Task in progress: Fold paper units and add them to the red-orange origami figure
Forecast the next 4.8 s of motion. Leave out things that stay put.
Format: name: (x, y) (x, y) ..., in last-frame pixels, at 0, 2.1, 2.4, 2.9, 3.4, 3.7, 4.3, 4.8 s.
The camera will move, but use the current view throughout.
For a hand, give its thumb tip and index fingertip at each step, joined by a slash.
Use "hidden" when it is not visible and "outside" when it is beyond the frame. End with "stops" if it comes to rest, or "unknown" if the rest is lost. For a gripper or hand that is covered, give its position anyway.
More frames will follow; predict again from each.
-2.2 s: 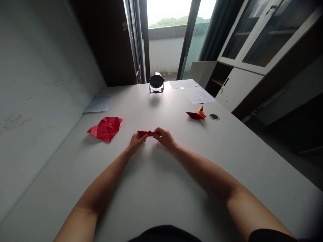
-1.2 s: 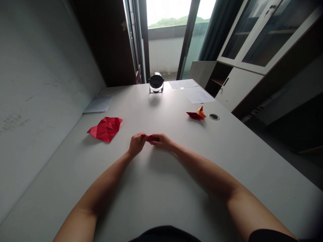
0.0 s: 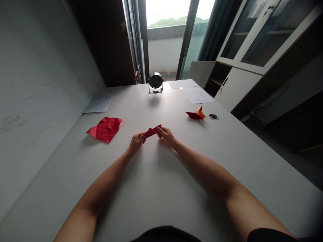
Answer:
left hand: (145, 133)/(144, 142) (154, 142)/(151, 147) (153, 142)/(150, 147) (154, 142)/(151, 147) (153, 141)/(151, 144) (152, 140)/(149, 145) (151, 137)/(150, 143) (141, 130)/(141, 134)
right hand: (158, 127)/(158, 134) (151, 135)/(154, 143) (154, 132)/(158, 142) (157, 129)/(160, 139) (156, 130)/(158, 138) (151, 136)/(154, 143) (158, 127)/(161, 135) (156, 132)/(157, 136)

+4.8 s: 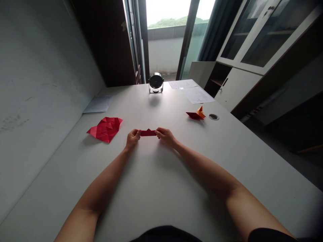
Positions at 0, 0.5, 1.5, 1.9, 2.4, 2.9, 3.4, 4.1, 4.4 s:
red folded paper boat: (148, 133) (182, 108) (197, 113) stops
creased red paper sheet: (105, 129) (105, 129) (106, 128) (128, 125) (147, 130) (152, 134) (151, 131) (150, 134) (150, 134)
left hand: (141, 130)/(141, 134) (140, 130)/(141, 130) (117, 128)/(116, 126) (138, 137)/(138, 129) (144, 136)/(146, 130) (145, 140)/(144, 128) (139, 133)/(141, 134) (140, 131)/(139, 130) (140, 130)/(140, 130)
right hand: (156, 132)/(157, 136) (187, 111)/(185, 109) (206, 116)/(203, 114) (166, 127)/(163, 127) (161, 138)/(158, 137) (160, 140)/(156, 129) (162, 132)/(160, 132) (161, 129)/(161, 130) (160, 129)/(159, 131)

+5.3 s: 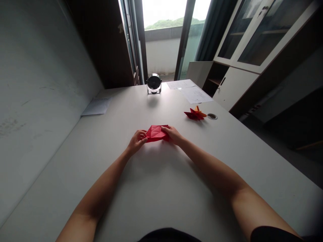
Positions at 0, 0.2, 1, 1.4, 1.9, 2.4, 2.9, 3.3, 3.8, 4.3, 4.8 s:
creased red paper sheet: (156, 133) (155, 134) (154, 133) (150, 135) (149, 137) (152, 135) (153, 135) (151, 130) (149, 128) (149, 130) (151, 131)
left hand: (147, 138)/(146, 137) (142, 134)/(145, 134) (144, 136)/(145, 135) (141, 135)/(142, 135) (145, 139)/(147, 139) (148, 143)/(151, 142) (151, 146)/(155, 142) (149, 144)/(152, 136) (150, 146)/(151, 135) (151, 147)/(154, 137) (154, 149)/(157, 139)
right hand: (161, 127)/(161, 129) (161, 128)/(160, 129) (161, 130)/(161, 129) (160, 134)/(158, 135) (159, 137)/(155, 137) (158, 137)/(156, 130) (160, 135)/(161, 135) (157, 139)/(153, 139) (155, 142)/(149, 137) (159, 136)/(156, 130) (160, 134)/(156, 131)

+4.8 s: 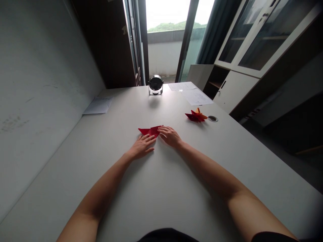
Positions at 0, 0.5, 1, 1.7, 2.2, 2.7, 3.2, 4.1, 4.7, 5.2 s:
creased red paper sheet: (151, 132) (152, 132) (152, 132) (153, 133) (154, 133) (155, 134) (155, 135) (156, 135) (157, 138) (154, 134)
left hand: (154, 149)/(157, 139) (154, 149)/(157, 140) (155, 148)/(157, 139) (145, 139)/(143, 131) (152, 147)/(155, 139) (154, 147)/(157, 140) (154, 148)/(157, 142) (157, 151)/(161, 146) (159, 151)/(162, 151) (156, 149)/(161, 145)
right hand: (161, 135)/(157, 132) (164, 132)/(162, 129) (159, 138)/(155, 133) (160, 139)/(156, 132) (159, 138)/(157, 134) (157, 140)/(157, 131) (161, 133)/(162, 130) (165, 130)/(168, 127) (167, 129)/(169, 127) (164, 131)/(160, 129)

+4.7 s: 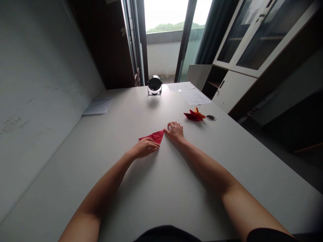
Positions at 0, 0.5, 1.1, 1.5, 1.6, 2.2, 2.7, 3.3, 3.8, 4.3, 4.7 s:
creased red paper sheet: (155, 137) (153, 133) (153, 133) (151, 135) (151, 135) (150, 137) (152, 138) (150, 130) (150, 130) (153, 133) (152, 132)
left hand: (157, 150)/(161, 150) (154, 148)/(159, 144) (152, 146)/(152, 135) (147, 140)/(143, 132) (147, 140)/(143, 131) (142, 138)/(144, 130) (142, 138)/(146, 134) (146, 136)/(140, 124) (146, 135)/(147, 129) (146, 135)/(149, 131) (147, 135)/(150, 134)
right hand: (165, 129)/(168, 126) (163, 131)/(158, 129) (158, 137)/(154, 132) (158, 136)/(155, 134) (157, 138)/(155, 131) (155, 141)/(153, 129) (157, 138)/(156, 136) (156, 133)/(158, 135) (153, 138)/(153, 137) (153, 139)/(151, 138) (153, 137)/(151, 134)

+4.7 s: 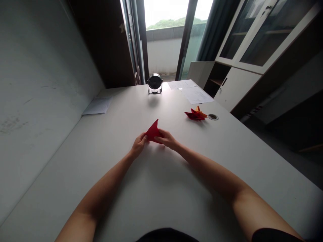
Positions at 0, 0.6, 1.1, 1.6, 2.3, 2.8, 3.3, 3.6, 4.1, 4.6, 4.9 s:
creased red paper sheet: (153, 132) (153, 135) (153, 136) (151, 135) (156, 136) (157, 142) (154, 143) (151, 146) (153, 151) (150, 143) (153, 147)
left hand: (148, 135)/(151, 134) (146, 134)/(150, 134) (146, 134)/(148, 131) (146, 135)/(146, 131) (150, 139)/(150, 133) (151, 140)/(152, 136) (147, 136)/(147, 139) (146, 136)/(146, 139) (151, 140)/(151, 142) (144, 134)/(144, 137) (148, 136)/(148, 140)
right hand: (155, 138)/(152, 134) (153, 144)/(148, 140) (156, 135)/(154, 139) (156, 135)/(154, 135) (158, 132)/(158, 133) (157, 135)/(157, 134) (156, 137)/(159, 137) (155, 141)/(159, 143) (154, 141)/(154, 143) (159, 134)/(160, 137) (160, 131)/(160, 135)

